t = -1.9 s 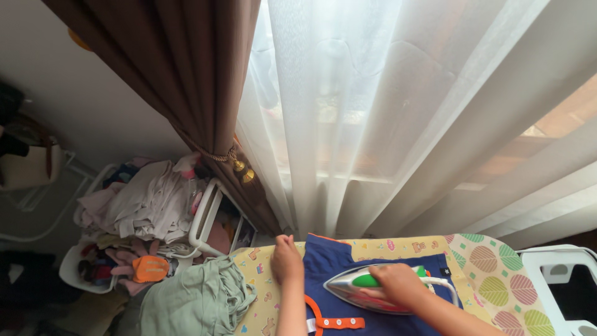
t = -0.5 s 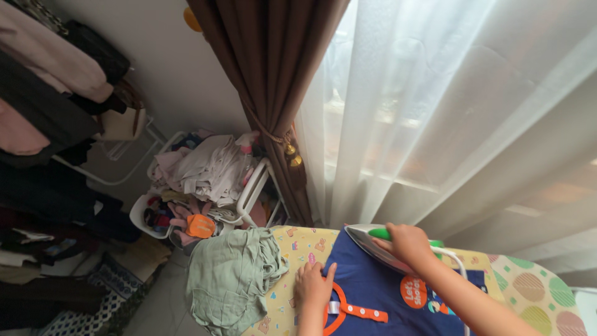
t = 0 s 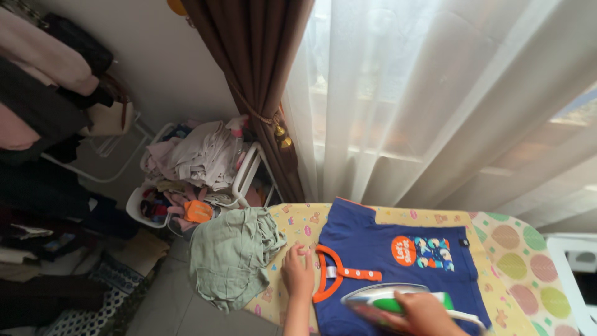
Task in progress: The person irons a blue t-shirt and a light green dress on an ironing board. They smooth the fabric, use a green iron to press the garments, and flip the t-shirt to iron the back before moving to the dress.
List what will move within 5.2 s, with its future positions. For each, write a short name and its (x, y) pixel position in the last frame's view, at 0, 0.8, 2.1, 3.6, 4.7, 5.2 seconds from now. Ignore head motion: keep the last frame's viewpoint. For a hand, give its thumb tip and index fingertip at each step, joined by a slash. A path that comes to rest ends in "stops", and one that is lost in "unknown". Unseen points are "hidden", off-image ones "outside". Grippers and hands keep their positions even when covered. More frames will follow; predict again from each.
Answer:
blue t-shirt with orange collar: (396, 273) (396, 273) (402, 258) (401, 256) (401, 261) (398, 255)
green and white iron: (394, 306) (523, 309) (566, 311) (360, 287) (366, 318) (438, 289)
left hand: (308, 251)/(302, 246) (328, 266)/(313, 258) (341, 220)/(324, 197) (338, 318)/(329, 324) (305, 315)/(309, 323) (331, 275)/(323, 280)
right hand: (386, 315)/(396, 303) (512, 303)/(527, 284) (497, 243)/(504, 226) (347, 280)/(363, 275) (356, 319)/(370, 308) (434, 288)/(445, 273)

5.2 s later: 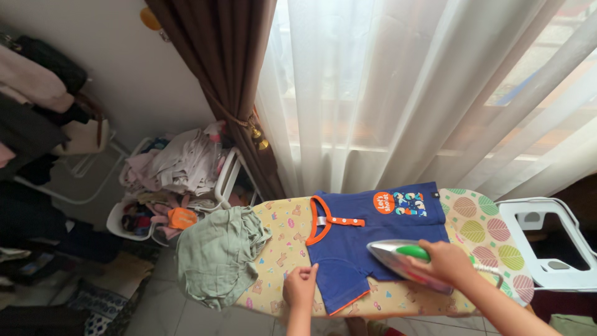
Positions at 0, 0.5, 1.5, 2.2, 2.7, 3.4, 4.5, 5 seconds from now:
blue t-shirt with orange collar: (375, 237) (380, 229) (378, 236) (376, 242) (374, 241) (380, 238) (378, 237) (392, 282)
green and white iron: (412, 260) (385, 254) (410, 250) (359, 296) (346, 298) (376, 279) (504, 257) (504, 257)
left hand: (316, 266)/(310, 273) (310, 262)/(307, 270) (328, 297)/(314, 305) (325, 309)/(321, 311) (322, 312)/(319, 317) (315, 289)/(306, 292) (330, 270)/(332, 258) (362, 292)/(362, 278)
right hand: (409, 261)/(418, 247) (378, 254)/(389, 244) (398, 246)/(409, 237) (350, 298)/(364, 288) (337, 297)/(349, 285) (367, 278)/(380, 266) (433, 279)/(435, 267) (475, 310)/(472, 298)

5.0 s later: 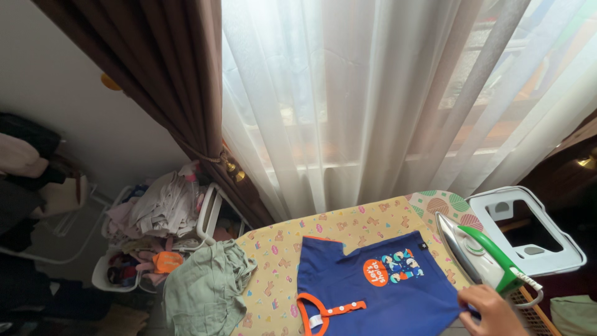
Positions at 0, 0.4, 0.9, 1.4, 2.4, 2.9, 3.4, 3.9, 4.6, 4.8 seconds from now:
blue t-shirt with orange collar: (378, 294) (381, 292) (381, 296) (379, 290) (379, 282) (378, 282) (378, 282) (378, 287) (382, 284) (388, 290)
green and white iron: (476, 255) (476, 255) (476, 255) (456, 242) (400, 226) (388, 225) (370, 235) (396, 230) (473, 230) (473, 230)
left hand: (349, 309)/(349, 294) (318, 314)/(307, 308) (309, 285)/(297, 288) (315, 272)/(302, 261) (342, 254)/(335, 240) (303, 271)/(297, 276) (300, 275)/(293, 279) (299, 275)/(293, 279) (311, 283)/(304, 280) (313, 297)/(307, 295)
right hand: (461, 312)/(457, 300) (465, 309)/(464, 303) (440, 273)/(444, 265) (454, 238)/(465, 233) (401, 239)/(410, 225) (389, 237)/(394, 224) (370, 249)/(377, 234) (395, 240)/(403, 227) (420, 235)/(404, 222) (414, 244)/(411, 239)

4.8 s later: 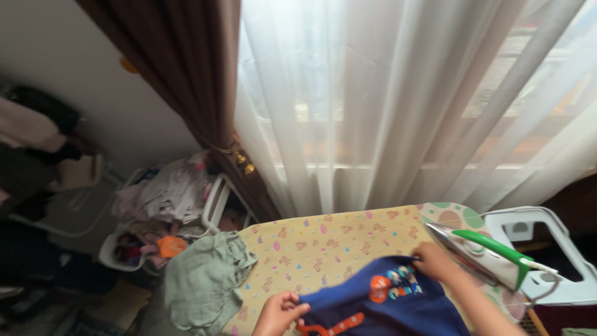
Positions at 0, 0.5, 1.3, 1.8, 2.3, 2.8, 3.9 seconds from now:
blue t-shirt with orange collar: (382, 306) (355, 230) (361, 271) (360, 279) (358, 263) stops
green and white iron: (478, 254) (478, 254) (478, 254) (462, 254) (366, 279) (421, 260) (354, 236)
left hand: (304, 310)/(298, 306) (261, 217)/(256, 217) (300, 329)/(297, 323) (305, 326)/(302, 319) (294, 282)/(289, 273) (300, 233)/(288, 231) (287, 251)/(279, 254)
right hand: (414, 261)/(411, 256) (459, 167)/(455, 163) (449, 318)/(442, 316) (458, 242)/(475, 235) (356, 271)/(370, 265) (418, 257)/(426, 248) (350, 247)/(356, 234)

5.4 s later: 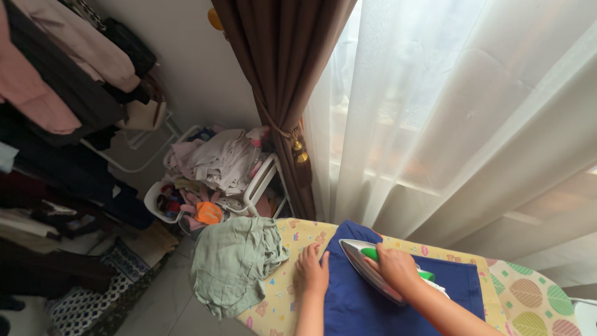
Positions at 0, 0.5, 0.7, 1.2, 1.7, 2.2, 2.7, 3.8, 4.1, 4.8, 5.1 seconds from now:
green and white iron: (378, 268) (367, 254) (361, 251) (403, 290) (363, 279) (403, 326) outside (338, 313) outside outside (472, 320)
left hand: (327, 253)/(318, 246) (327, 251)/(322, 255) (326, 249)/(322, 255) (329, 251)/(321, 253) (322, 289)/(313, 290) (315, 305)/(302, 304) outside (307, 314)/(304, 317) (305, 312)/(302, 316) (315, 316)/(304, 320) (309, 304)/(298, 298)
right hand: (365, 258)/(383, 254) (360, 240)/(376, 242) (353, 236)/(369, 237) (394, 291)/(402, 277) (353, 276)/(366, 263) (395, 327)/(406, 311) outside (330, 301)/(344, 303) (332, 335)/(348, 331) outside (455, 303)/(480, 309)

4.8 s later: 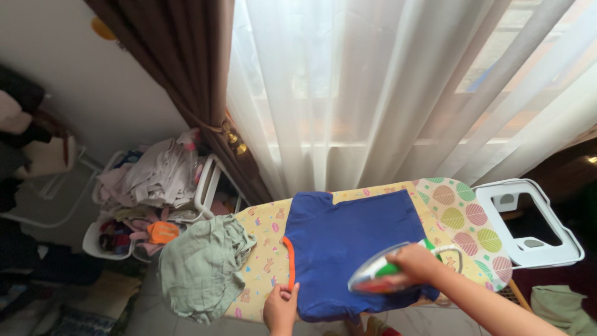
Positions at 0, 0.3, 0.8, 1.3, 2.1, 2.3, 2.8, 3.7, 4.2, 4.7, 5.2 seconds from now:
blue t-shirt with orange collar: (359, 250) (359, 250) (359, 250) (362, 241) (359, 235) (355, 240) (356, 240) (358, 241) (351, 246) (359, 243) (354, 234)
green and white iron: (392, 271) (413, 229) (459, 219) (469, 224) (461, 218) (451, 218) (416, 247) (374, 268) (427, 256) (486, 242) (486, 242)
left hand: (298, 286)/(289, 294) (290, 279)/(279, 279) (304, 220)/(290, 219) (294, 199)/(293, 195) (417, 280)/(419, 268) (419, 276)/(421, 272) (373, 299)/(369, 292) (310, 305)/(302, 308) (299, 250)/(279, 248) (292, 230)/(278, 229) (285, 206)/(282, 203)
right hand: (385, 277)/(394, 262) (399, 223)/(418, 220) (450, 211)/(467, 201) (403, 191)/(403, 185) (453, 208)/(470, 211) (444, 207)/(460, 207) (414, 251)/(422, 239) (371, 278)/(374, 258) (430, 265)/(431, 247) (433, 215)/(434, 199) (399, 189)/(406, 186)

